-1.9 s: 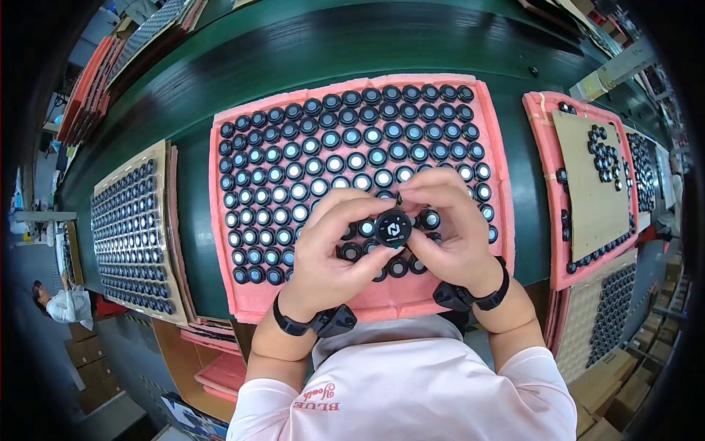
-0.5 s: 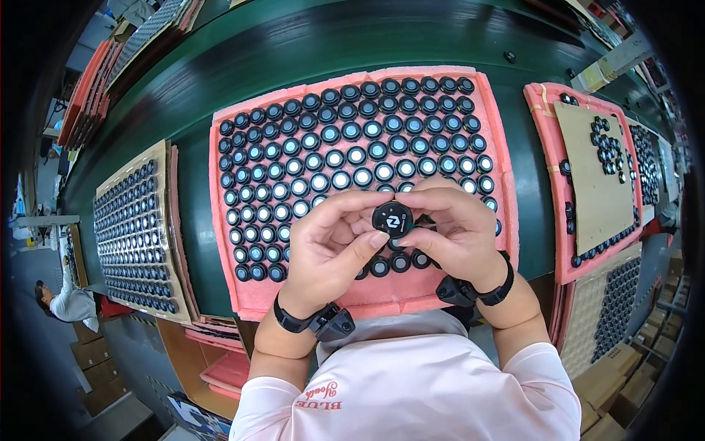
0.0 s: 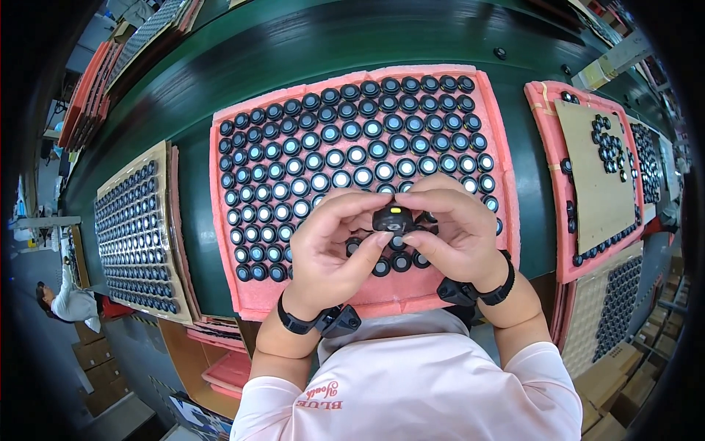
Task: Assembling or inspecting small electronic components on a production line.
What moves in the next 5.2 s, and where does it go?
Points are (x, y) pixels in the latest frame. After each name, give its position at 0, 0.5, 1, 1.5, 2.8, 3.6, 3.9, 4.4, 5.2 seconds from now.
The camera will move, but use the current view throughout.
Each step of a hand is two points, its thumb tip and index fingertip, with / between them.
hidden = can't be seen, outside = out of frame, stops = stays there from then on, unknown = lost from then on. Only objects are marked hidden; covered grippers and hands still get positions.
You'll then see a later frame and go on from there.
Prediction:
round black electronic module: (392, 219) (399, 228) (402, 230) (402, 233) (467, 232) (462, 252) stops
round black electronic module: (500, 53) (500, 53) (500, 53) (500, 53) (500, 53) (500, 53) (500, 53) (500, 53) (403, 81)
round black electronic module: (566, 69) (566, 69) (566, 69) (566, 69) (566, 69) (566, 69) (566, 69) (505, 52) (536, 89)
left hand: (386, 235)/(382, 195) (387, 237)/(385, 210) (387, 240)/(388, 214) (389, 240)/(389, 223) (358, 230)/(358, 194) (427, 261)/(434, 234) (409, 241)/(427, 213) (371, 35)/(369, 30) (378, 100)/(370, 76)
right hand: (403, 243)/(397, 201) (408, 239)/(407, 213) (405, 242)/(409, 213) (403, 244)/(407, 219) (464, 246)/(466, 224) (476, 265)/(469, 256) (501, 207)/(503, 195) (500, 54)/(494, 46) (495, 94)/(490, 80)

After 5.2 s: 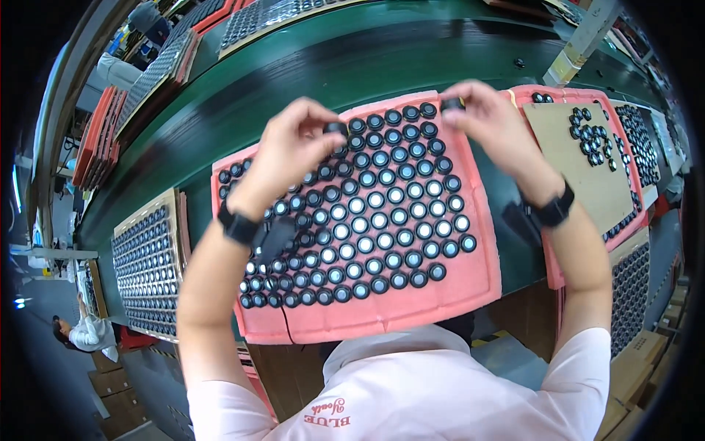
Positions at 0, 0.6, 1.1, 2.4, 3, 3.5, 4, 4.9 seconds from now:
round black electronic module: (335, 131) (353, 357) (344, 372) (344, 322) (343, 324) (344, 324) (345, 323) (356, 321)
round black electronic module: (453, 107) (374, 405) (365, 420) (353, 334) (349, 339) (351, 340) (356, 336) (379, 332)
left hand: (339, 142)/(329, 121) (360, 342)/(356, 331) (353, 353)/(324, 332) (355, 321)/(348, 306) (356, 330)/(346, 307) (357, 332)/(331, 298) (354, 329)/(334, 297) (365, 323)/(356, 308)
right hand: (445, 115)/(441, 101) (391, 345)/(388, 332) (393, 348)/(396, 338) (383, 316)/(377, 296) (378, 326)/(370, 305) (383, 326)/(381, 301) (385, 324)/(383, 304) (387, 322)/(389, 308)

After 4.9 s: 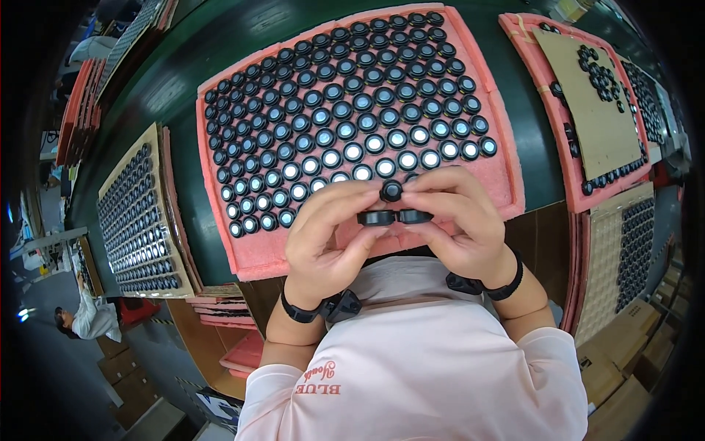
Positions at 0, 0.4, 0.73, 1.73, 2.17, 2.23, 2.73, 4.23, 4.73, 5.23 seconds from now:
round black electronic module: (376, 217) (426, 201) (473, 191) (478, 173) stops
round black electronic module: (414, 216) (465, 206) (511, 180) (495, 168) stops
round black electronic module: outside outside outside outside outside outside outside (271, 132) (291, 146) (300, 147)
round black electronic module: hidden hidden hidden hidden hidden hidden outside (351, 127) (300, 118) (303, 121)
left hand: (383, 227)/(374, 205) (424, 213)/(424, 187) (464, 198)/(471, 181) (461, 187)/(472, 160) (418, 127)/(421, 99) (402, 95)/(401, 70) outside (303, 151)/(282, 126) (313, 169)/(296, 142) (319, 171)/(299, 150)
right hand: (409, 227)/(416, 201) (457, 216)/(461, 196) (508, 191)/(510, 175) (491, 185)/(502, 164) (494, 189)/(503, 165) (494, 187)/(503, 163) (525, 142)/(529, 120) (367, 161)/(350, 123) (345, 163)/(325, 131) (349, 171)/(342, 135)

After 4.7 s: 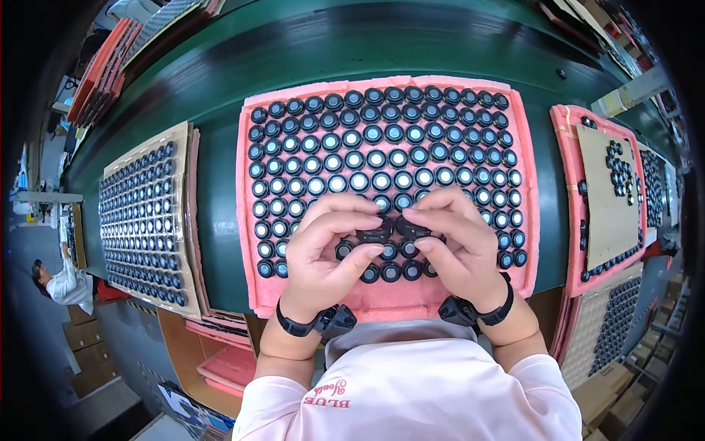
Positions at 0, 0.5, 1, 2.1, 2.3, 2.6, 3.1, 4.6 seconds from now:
round black electronic module: (374, 229) (381, 231) (380, 238) (381, 237) (382, 237) (382, 236) (385, 236) (271, 291)
round black electronic module: (413, 226) (414, 230) (419, 235) (416, 234) (416, 235) (416, 235) (418, 235) (289, 292)
left hand: (381, 248)/(372, 219) (385, 249)/(374, 228) (385, 247)/(379, 219) (387, 254)/(377, 216) (386, 254)/(378, 216) (386, 253)/(377, 215) (390, 254)/(387, 229) (279, 297)/(266, 284)
right hand: (410, 247)/(404, 216) (410, 253)/(419, 225) (413, 249)/(421, 219) (408, 258)/(424, 206) (408, 258)/(425, 207) (410, 257)/(426, 207) (410, 255)/(419, 226) (308, 293)/(294, 282)

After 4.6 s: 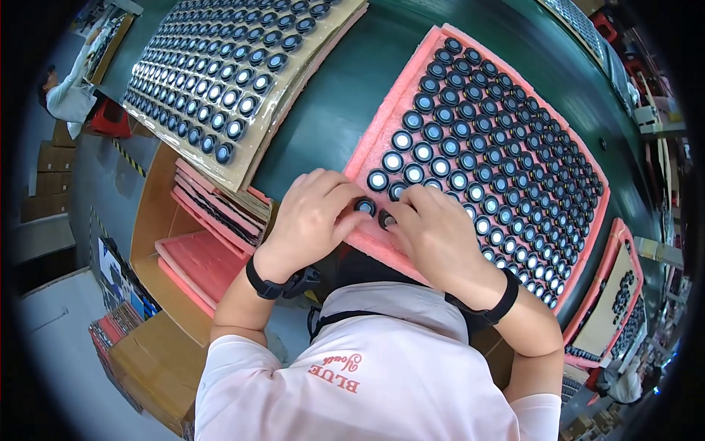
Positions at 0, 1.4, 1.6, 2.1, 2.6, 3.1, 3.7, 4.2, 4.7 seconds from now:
round black electronic module: (603, 143) (603, 143) (603, 143) (603, 143) (548, 90) (531, 159) (467, 256) (473, 260) (473, 263)
round black electronic module: hidden hidden hidden (614, 279) (613, 283) (583, 296) (525, 282) (536, 284) (532, 284)
left hand: (360, 217)/(360, 195) (577, 115)/(573, 110) (607, 108)/(598, 101) (584, 104)/(578, 94) (564, 102)/(561, 85) (573, 196)/(584, 172) (500, 284)/(513, 266) (500, 288)/(531, 252) (500, 289)/(523, 275)
right hand: (399, 231)/(396, 212) (605, 289)/(606, 288) (615, 290)/(618, 288) (611, 286)/(618, 280) (611, 288)/(618, 282) (580, 302)/(592, 282) (514, 292)/(531, 279) (521, 295)/(548, 280) (517, 299)/(542, 287)

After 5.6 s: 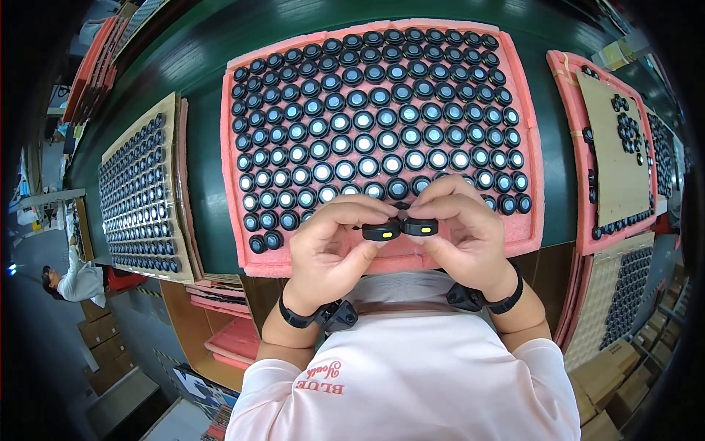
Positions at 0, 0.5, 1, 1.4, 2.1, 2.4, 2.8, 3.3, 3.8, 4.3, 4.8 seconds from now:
round black electronic module: (381, 230) (379, 227) (378, 231) (380, 232) (370, 234) (346, 236) (252, 251) (277, 253) (296, 242) stops
round black electronic module: (420, 226) (417, 223) (417, 226) (418, 228) (400, 229) (379, 230) (355, 237) (318, 247) (310, 243) stops
left hand: (380, 242)/(379, 218) (388, 247)/(372, 209) (383, 248)/(372, 209) (383, 250)/(375, 214) (370, 239)/(372, 220) (349, 247)/(342, 225) (271, 251)/(255, 238) (277, 258)/(269, 245) (297, 251)/(288, 235) (290, 254)/(273, 232) (299, 246)/(280, 220)
right hand: (416, 238)/(414, 215) (412, 248)/(417, 205) (413, 246)/(426, 196) (413, 245)/(425, 206) (413, 232)/(398, 220) (388, 233)/(378, 214) (369, 235)/(353, 219) (339, 248)/(323, 236) (333, 248)/(317, 236) (334, 250)/(319, 238) (433, 196)/(427, 169)

